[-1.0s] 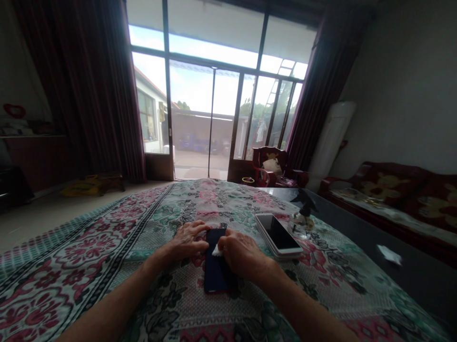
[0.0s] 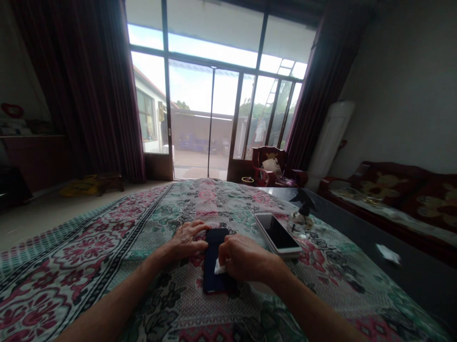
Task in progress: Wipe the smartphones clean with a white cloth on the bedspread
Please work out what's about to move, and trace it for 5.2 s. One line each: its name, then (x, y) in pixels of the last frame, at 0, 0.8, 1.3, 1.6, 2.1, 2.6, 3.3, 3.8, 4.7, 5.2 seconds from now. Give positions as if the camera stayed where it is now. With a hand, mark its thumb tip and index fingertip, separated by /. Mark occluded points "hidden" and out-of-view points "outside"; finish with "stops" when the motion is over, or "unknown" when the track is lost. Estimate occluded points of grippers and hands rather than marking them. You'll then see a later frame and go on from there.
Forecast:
small white wiping cloth: (218, 267) (221, 264) (222, 253) (223, 262) (224, 261) (223, 250) (217, 235) (217, 236) (213, 254) (211, 257)
right hand: (230, 266)/(224, 266) (232, 263)/(225, 263) (232, 253)/(225, 255) (233, 262)/(226, 262) (234, 260)/(228, 262) (233, 249)/(228, 252) (224, 237)/(220, 240) (225, 240)/(222, 243) (224, 258)/(221, 262) (224, 260)/(216, 264)

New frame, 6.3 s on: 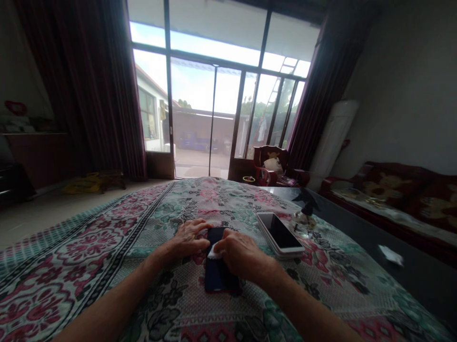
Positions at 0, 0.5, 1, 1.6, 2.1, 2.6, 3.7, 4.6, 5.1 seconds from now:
small white wiping cloth: (214, 252) (213, 263) (216, 250) (215, 250) (219, 245) (216, 242) (213, 232) (218, 243) (228, 246)
left hand: (205, 243)/(212, 228) (206, 243)/(212, 228) (206, 242)/(211, 228) (206, 242)/(211, 227) (206, 242)/(212, 228) (206, 242)/(212, 228) (204, 248)/(211, 228) (206, 248)/(210, 229) (209, 254)/(208, 234)
right hand: (224, 254)/(216, 257) (224, 263)/(213, 263) (227, 252)/(217, 251) (228, 253)/(215, 252) (229, 249)/(219, 250) (224, 244)/(218, 248) (221, 234)/(216, 236) (228, 248)/(219, 252) (241, 253)/(226, 246)

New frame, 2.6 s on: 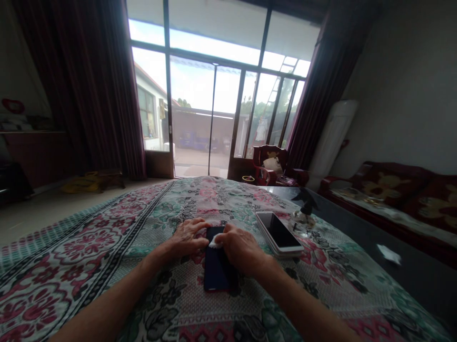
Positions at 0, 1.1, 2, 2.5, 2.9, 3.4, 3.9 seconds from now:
dark smartphone with red edges: (217, 258) (217, 260) (217, 260) (219, 258) (223, 252) (219, 249) (209, 253)
small white wiping cloth: (215, 241) (212, 231) (217, 242) (227, 246) (233, 239) (234, 237) (238, 232)
left hand: (205, 241)/(211, 227) (203, 247)/(209, 227) (204, 247)/(209, 228) (208, 253)/(207, 234) (219, 277)/(214, 238) (225, 265)/(219, 235) (210, 270)/(222, 233)
right hand: (223, 244)/(217, 247) (220, 233)/(215, 235) (227, 247)/(218, 251) (240, 253)/(224, 245) (245, 247)/(232, 238) (246, 244)/(233, 235) (250, 240)/(238, 230)

